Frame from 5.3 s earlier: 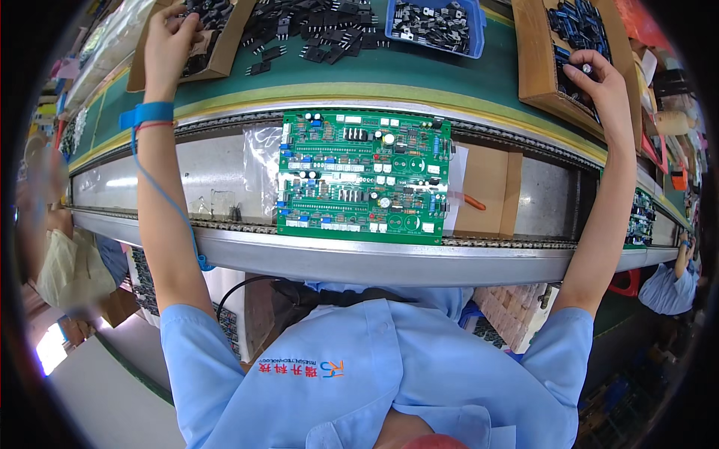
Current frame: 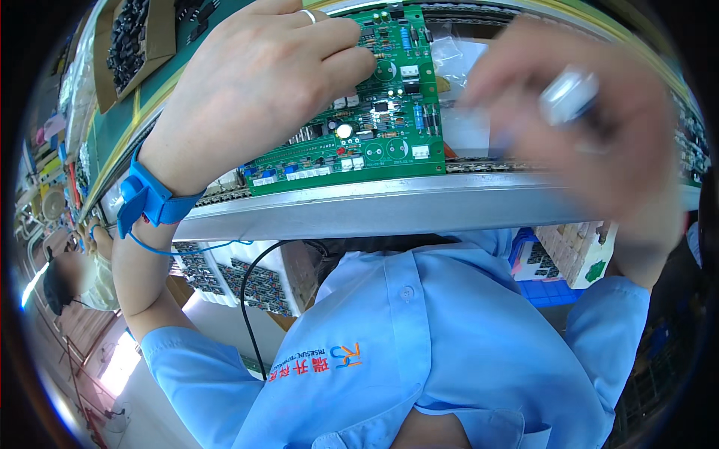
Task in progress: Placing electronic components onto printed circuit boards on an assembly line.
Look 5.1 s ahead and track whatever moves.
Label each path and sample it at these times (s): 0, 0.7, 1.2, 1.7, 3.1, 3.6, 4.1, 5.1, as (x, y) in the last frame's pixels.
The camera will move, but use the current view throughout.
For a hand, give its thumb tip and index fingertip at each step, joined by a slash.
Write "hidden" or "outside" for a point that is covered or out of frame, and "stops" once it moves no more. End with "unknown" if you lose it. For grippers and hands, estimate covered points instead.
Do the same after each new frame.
black electrolytic capacitor with silver top: (575, 100) hidden hidden hidden hidden hidden hidden (475, 34)
left hand: (336, 87)/(367, 61) (356, 98)/(342, 85) (345, 86)/(337, 74) (371, 63)/(375, 43) (353, 78)/(381, 53) (340, 88)/(352, 67) (398, 91)/(411, 73) (157, 28)/(152, 26)
right hand: (545, 128)/(535, 99) (445, 199)/(396, 150) (442, 195)/(393, 146) (439, 192)/(406, 148) (436, 187)/(394, 149) (436, 182)/(393, 149) (440, 181)/(398, 153) (432, 60)/(414, 41)

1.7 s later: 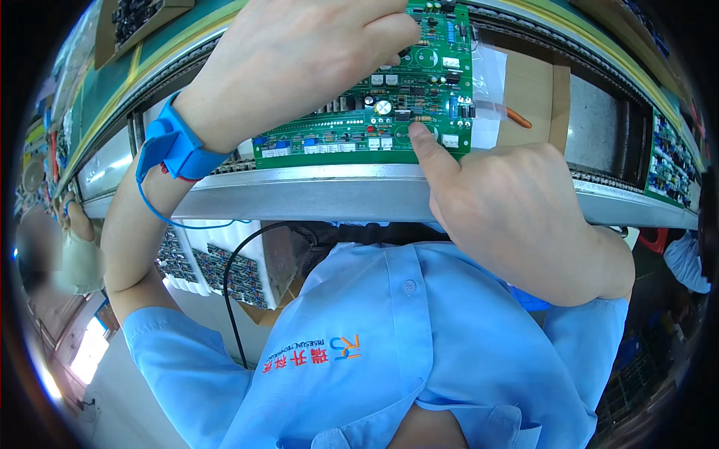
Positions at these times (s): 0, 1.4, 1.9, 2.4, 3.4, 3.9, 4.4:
black electrolytic capacitor with silver top: hidden hidden hidden hidden (453, 51) (434, 50) (425, 50)
black electrolytic capacitor with silver top: hidden hidden hidden hidden (508, 39) (478, 40) (525, 25)
left hand: (407, 47)/(420, 29) (383, 60)/(416, 40) (370, 67)/(385, 49) (428, 78)/(446, 62) outside unknown
right hand: (452, 179)/(424, 134) (449, 175)/(411, 135) (448, 170)/(410, 135) (452, 169)/(415, 138) (465, 55)/(450, 35) (453, 53)/(429, 21) (541, 45)/(534, 30)

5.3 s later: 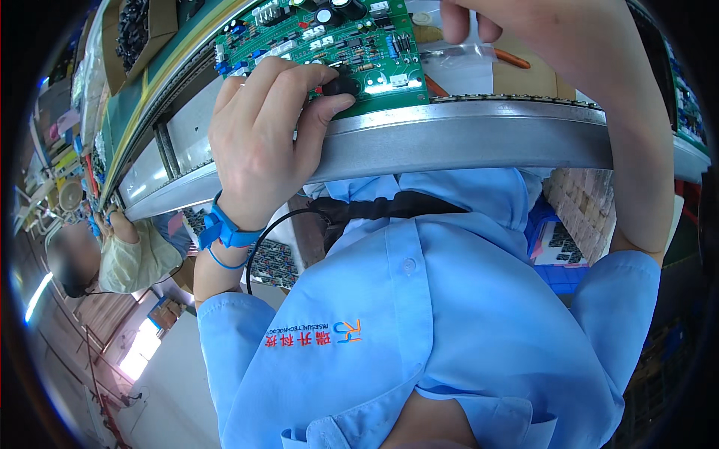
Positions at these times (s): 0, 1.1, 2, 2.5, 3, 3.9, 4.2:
black electrolytic capacitor with silver top: hidden hidden (430, 33) (389, 76) (383, 80) (374, 87) (374, 87)
left hand: (341, 102)/(325, 81) (341, 99)/(329, 80) (160, 15)/(148, 22) unknown
right hand: outside outside (427, 55)/(407, 33) (418, 83)/(377, 69) (421, 82)/(383, 67) unknown

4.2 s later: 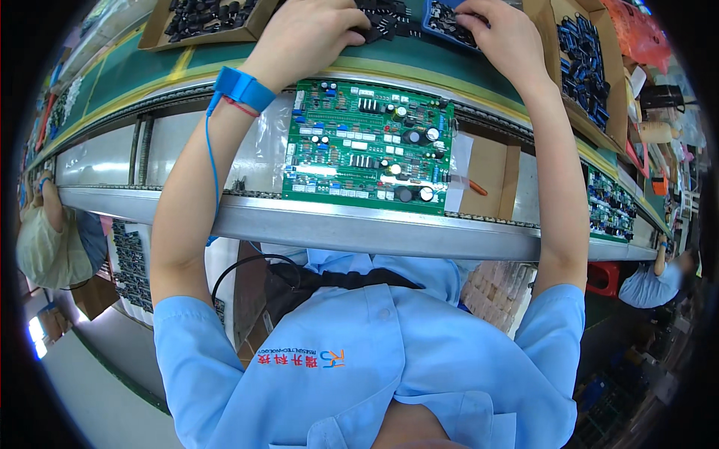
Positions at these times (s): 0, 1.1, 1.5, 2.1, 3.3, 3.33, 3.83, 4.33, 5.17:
flat black transistor: (362, 30) (392, 109) (392, 119) hidden (396, 128) stops
small black component: hidden hidden hidden hidden (424, 81) (424, 83) (422, 96) stops
left hand: (358, 36)/(358, 27) (374, 107)/(380, 93) (378, 118)/(387, 108) (385, 125)/(390, 113) (367, 50)/(361, 38) (365, 44)/(357, 32) (369, 34)/(362, 30) (381, 27)/(384, 19) (373, 185)/(384, 169)
right hand: (466, 19)/(468, 16) (441, 72)/(450, 71) (442, 59)/(445, 52) (441, 61)/(437, 59) (432, 74)/(425, 69) (429, 75)/(423, 69) (426, 89)/(424, 74) (462, 38)/(460, 27) (462, 25)/(464, 25)

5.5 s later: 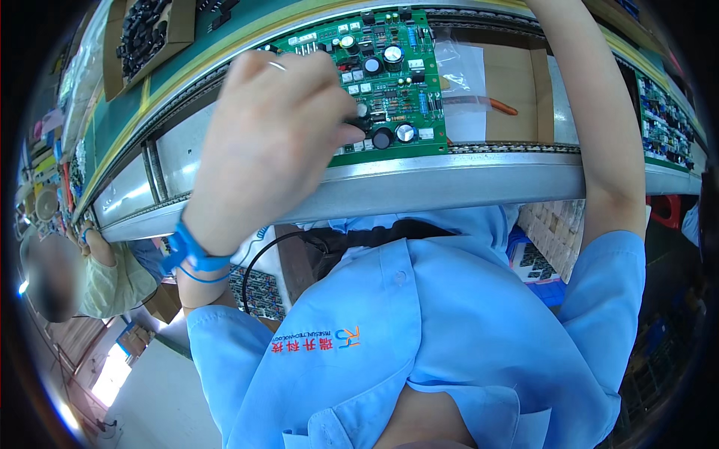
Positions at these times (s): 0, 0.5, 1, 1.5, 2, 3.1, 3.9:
small circuit board with pin header: hidden hidden hidden hidden hidden (180, 242) (242, 39)
left hand: (336, 126)/(336, 108) (113, 156)/(105, 161) (201, 210)/(194, 223) (212, 181)/(210, 178) (193, 196)/(195, 192) (184, 252)/(168, 250) outside
right hand: outside outside outside (416, 39)/(388, 30) (408, 100)/(367, 78) (399, 91)/(366, 72) outside

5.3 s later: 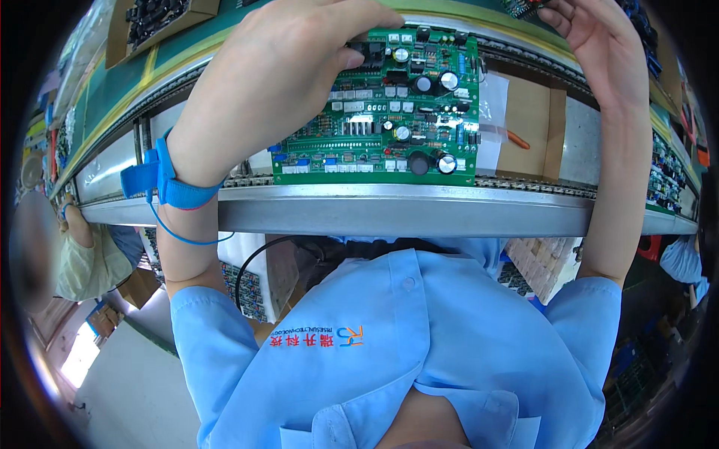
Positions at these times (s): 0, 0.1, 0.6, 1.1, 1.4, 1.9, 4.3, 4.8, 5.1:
small circuit board with pin header: (362, 55) (367, 57) (371, 63) (373, 60) (379, 62) (335, 55) stops
small circuit board with pin header: (526, 7) (528, 10) (526, 3) (524, 6) (525, 6) (471, 48) (330, 137) (322, 139) (324, 130)
left hand: (356, 62)/(396, 22) (359, 65)/(401, 23) (349, 64)/(395, 28) (342, 60)/(389, 30) (342, 62)/(385, 39) outside unknown
right hand: outside outside outside outside outside (497, 89)/(471, 27) (377, 130)/(355, 124) (371, 137)/(350, 132) (374, 131)/(354, 124)

